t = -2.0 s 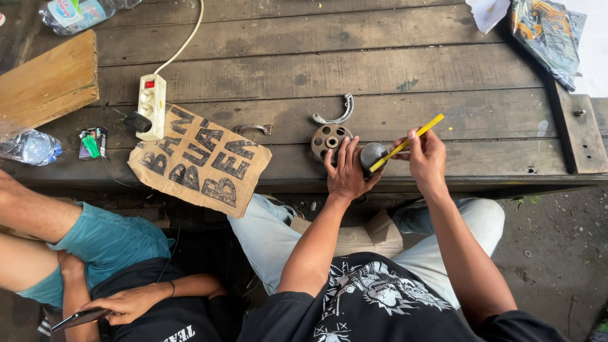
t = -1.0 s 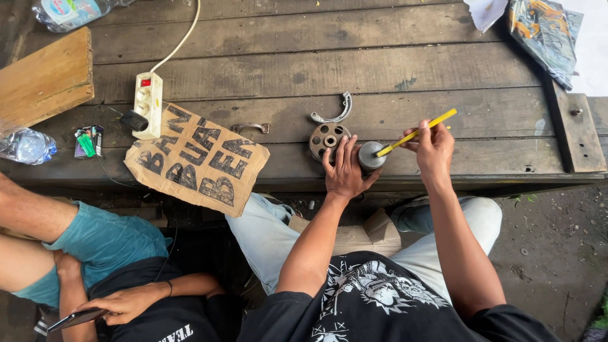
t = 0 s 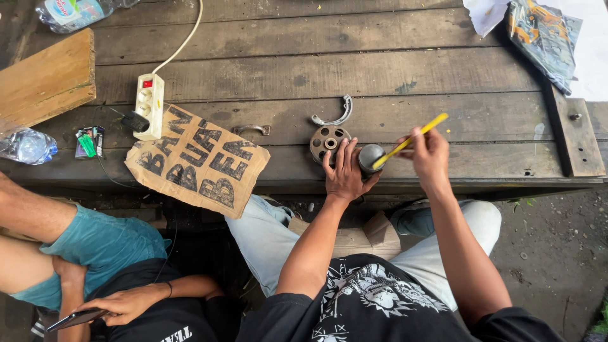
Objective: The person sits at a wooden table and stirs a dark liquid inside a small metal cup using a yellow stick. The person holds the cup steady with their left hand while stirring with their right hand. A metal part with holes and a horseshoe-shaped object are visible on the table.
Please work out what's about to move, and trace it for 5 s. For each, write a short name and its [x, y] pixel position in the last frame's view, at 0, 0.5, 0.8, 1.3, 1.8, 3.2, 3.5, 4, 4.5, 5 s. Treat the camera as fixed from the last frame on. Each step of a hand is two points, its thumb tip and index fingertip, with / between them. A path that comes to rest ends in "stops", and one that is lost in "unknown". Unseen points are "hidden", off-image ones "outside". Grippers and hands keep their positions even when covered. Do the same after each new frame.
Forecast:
yellow stick: [409, 141] [401, 144] [412, 137] [415, 136] [411, 140] [413, 138] [400, 142] [389, 134] [392, 129] [393, 122]
right hand: [418, 129]/[412, 132] [406, 132]/[402, 136] [421, 126]/[414, 129] [425, 127]/[418, 129] [419, 128]/[412, 131] [421, 126]/[414, 129] [405, 129]/[401, 133] [391, 120]/[389, 125] [393, 116]/[391, 121] [398, 109]/[393, 114]

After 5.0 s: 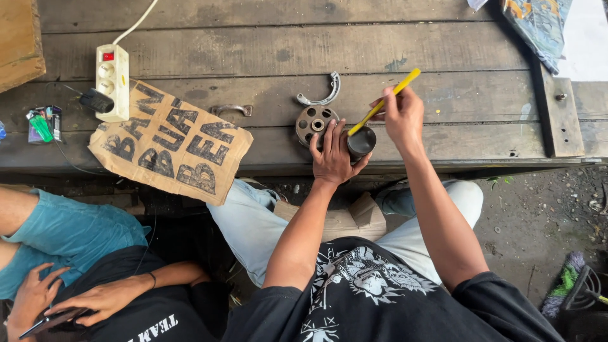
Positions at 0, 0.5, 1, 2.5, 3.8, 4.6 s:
yellow stick: [384, 102] [392, 116] [398, 127] [390, 122] [386, 111] [388, 117]
right hand: [389, 88]/[384, 93] [399, 103]/[393, 107] [406, 116]/[399, 118] [397, 109]/[392, 113] [392, 94]/[387, 100] [398, 99]/[392, 105]

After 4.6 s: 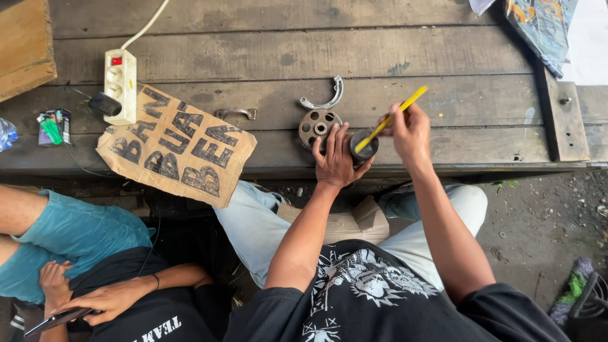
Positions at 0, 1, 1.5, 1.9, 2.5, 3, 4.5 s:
yellow stick: [390, 119] [392, 131] [396, 135] [409, 126] [391, 124] [391, 104] [394, 130]
right hand: [400, 101]/[394, 107] [399, 118]/[394, 121] [403, 123]/[397, 125] [421, 116]/[413, 118] [398, 111]/[393, 114] [397, 90]/[392, 94] [403, 118]/[397, 122]

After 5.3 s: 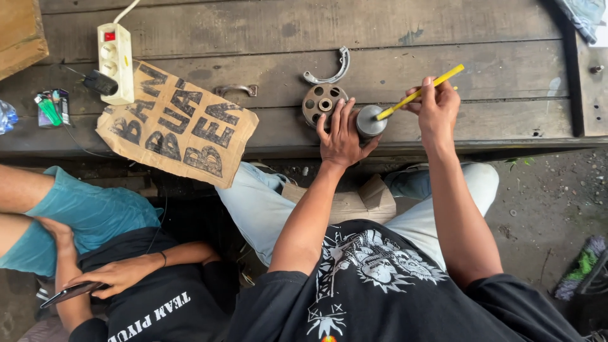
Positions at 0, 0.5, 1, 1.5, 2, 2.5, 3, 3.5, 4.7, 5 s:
yellow stick: [420, 92] [400, 86] [390, 80] [387, 88] [406, 89] [414, 97] [416, 104] [409, 114] [402, 108] [403, 101]
right hand: [432, 79]/[424, 83] [407, 70]/[402, 75] [389, 66]/[388, 71] [386, 75]/[383, 79] [414, 75]/[408, 80] [427, 84]/[418, 88] [427, 92]/[419, 94] [417, 99]/[411, 103] [409, 95]/[404, 99] [410, 88]/[405, 93]

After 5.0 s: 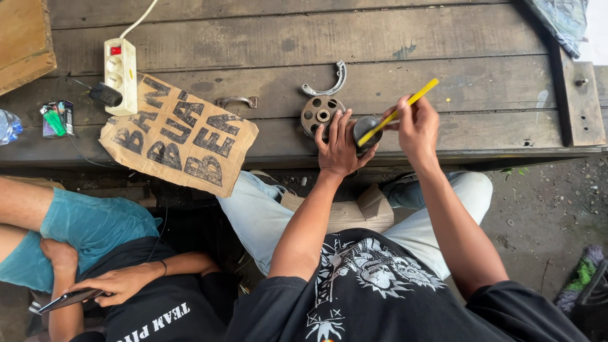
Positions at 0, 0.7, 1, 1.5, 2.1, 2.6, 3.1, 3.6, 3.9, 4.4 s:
yellow stick: [398, 112] [383, 104] [385, 95] [388, 107] [410, 114] [412, 120] [407, 120] [399, 121] [405, 117] [414, 109]
right hand: [405, 99]/[399, 104] [383, 89]/[381, 95] [384, 81]/[382, 87] [391, 93]/[388, 97] [419, 104]/[410, 105] [424, 109]/[416, 111] [418, 108]/[411, 111] [407, 110]/[400, 113] [413, 105]/[406, 109] [426, 97]/[418, 101]

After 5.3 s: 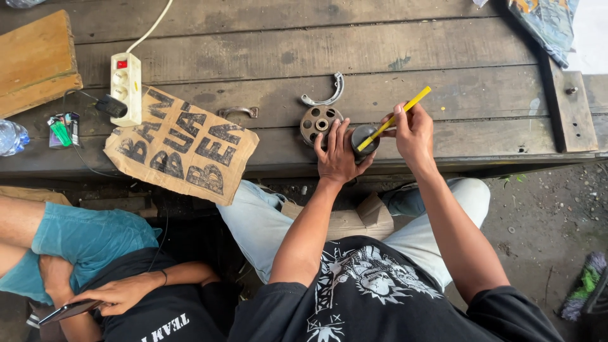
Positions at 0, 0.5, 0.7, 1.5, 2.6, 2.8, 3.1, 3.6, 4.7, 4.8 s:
yellow stick: [394, 119] [397, 114] [387, 112] [401, 109] [402, 122] [398, 124] [400, 122] [400, 119] [406, 112] [394, 123]
right hand: [400, 105]/[396, 110] [399, 100]/[396, 105] [385, 98]/[384, 103] [408, 95]/[403, 101] [408, 108]/[403, 112] [404, 111]/[399, 114] [407, 108]/[402, 112] [405, 105]/[400, 109] [416, 99]/[410, 103] [400, 109]/[396, 114]

